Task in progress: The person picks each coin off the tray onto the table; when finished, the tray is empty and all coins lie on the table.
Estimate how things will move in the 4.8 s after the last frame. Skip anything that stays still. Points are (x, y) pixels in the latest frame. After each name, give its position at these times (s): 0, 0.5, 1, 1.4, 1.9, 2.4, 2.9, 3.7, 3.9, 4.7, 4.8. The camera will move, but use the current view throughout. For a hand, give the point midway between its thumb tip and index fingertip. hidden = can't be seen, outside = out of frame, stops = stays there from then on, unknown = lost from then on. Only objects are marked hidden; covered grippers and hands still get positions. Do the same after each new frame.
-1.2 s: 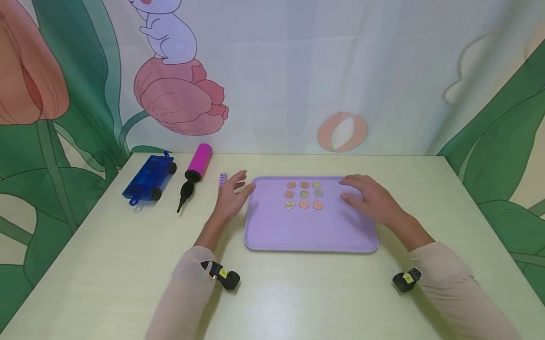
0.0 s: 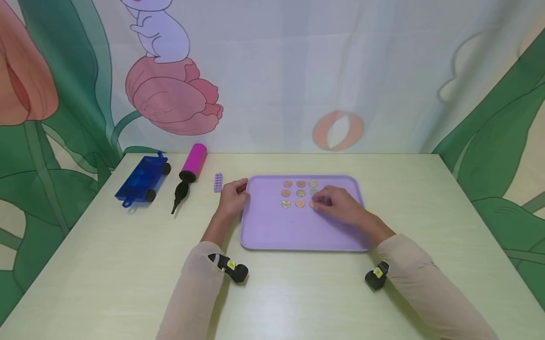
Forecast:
copper coin: (313, 205) (313, 204) (313, 205) (315, 205) (315, 206) (318, 202) (324, 198) (353, 181) (364, 178) (375, 184) (373, 185)
right hand: (311, 201) (310, 201) (311, 204) (311, 205) (310, 205) (313, 202) (321, 196) (346, 181) (355, 177) (365, 182) (364, 183)

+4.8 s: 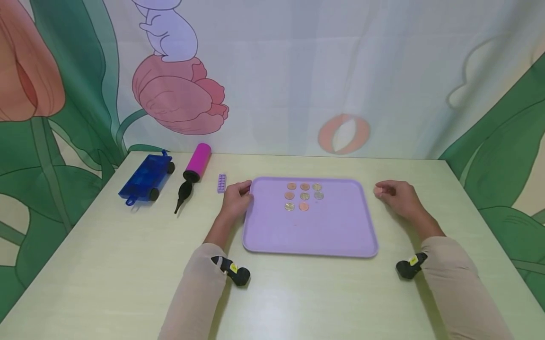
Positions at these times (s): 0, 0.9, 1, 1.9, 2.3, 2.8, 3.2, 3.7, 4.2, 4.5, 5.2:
right hand: (369, 187) (364, 187) (365, 187) (365, 187) (365, 184) (362, 183) (349, 182) (331, 185) (321, 191) (319, 192) (316, 195)

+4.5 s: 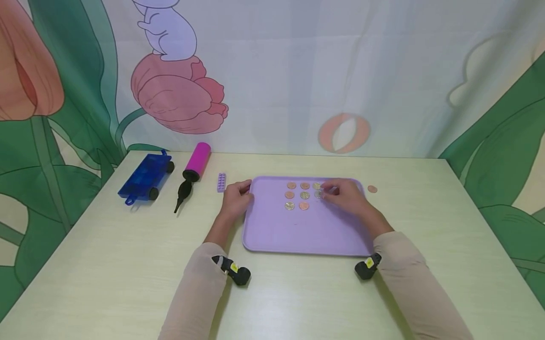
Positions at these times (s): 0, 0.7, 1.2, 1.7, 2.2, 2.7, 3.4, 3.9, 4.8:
silver coin: (318, 195) (319, 195) (320, 194) (320, 194) (321, 195) (321, 192) (342, 182) (362, 176) (380, 184)
right hand: (318, 191) (316, 194) (316, 194) (315, 193) (315, 193) (317, 191) (337, 181) (356, 176) (376, 180)

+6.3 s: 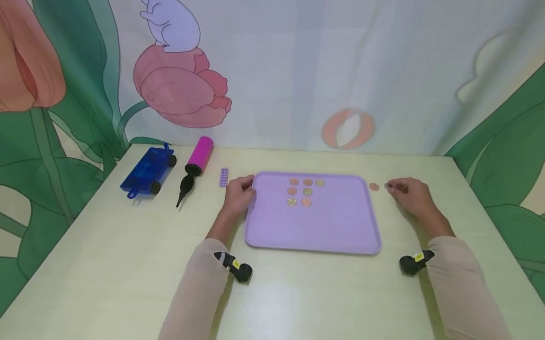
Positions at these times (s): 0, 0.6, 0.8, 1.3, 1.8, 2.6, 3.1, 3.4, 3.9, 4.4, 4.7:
gold coin: (320, 182) (320, 182) (320, 182) (320, 182) (321, 183) (323, 183) (324, 185) (324, 185) (340, 179) (368, 174) (380, 172)
right hand: (379, 185) (360, 179) (336, 179) (318, 181) (317, 181) (316, 184) (317, 184) (318, 182) (333, 178) (359, 174) (370, 172)

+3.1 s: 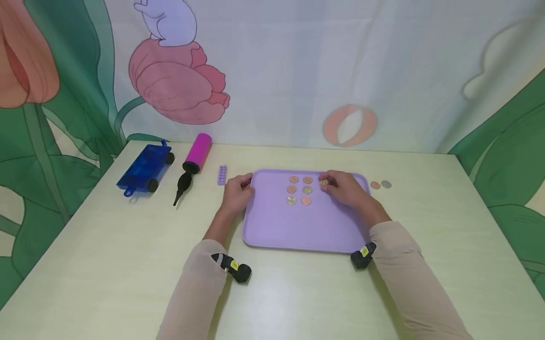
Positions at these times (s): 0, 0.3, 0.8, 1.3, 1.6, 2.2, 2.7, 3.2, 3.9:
gold coin: (324, 183) (324, 183) (341, 177) (369, 172) (382, 170) (405, 180) (402, 186) stops
right hand: (317, 182) (319, 180) (334, 177) (360, 172) (371, 170) (393, 177) stops

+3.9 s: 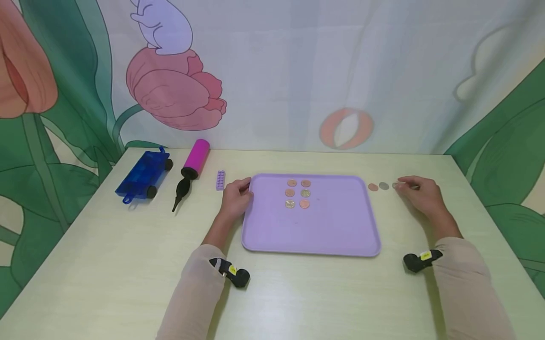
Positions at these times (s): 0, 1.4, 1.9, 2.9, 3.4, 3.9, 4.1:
right hand: (388, 181) (330, 181) (306, 197) (302, 202) stops

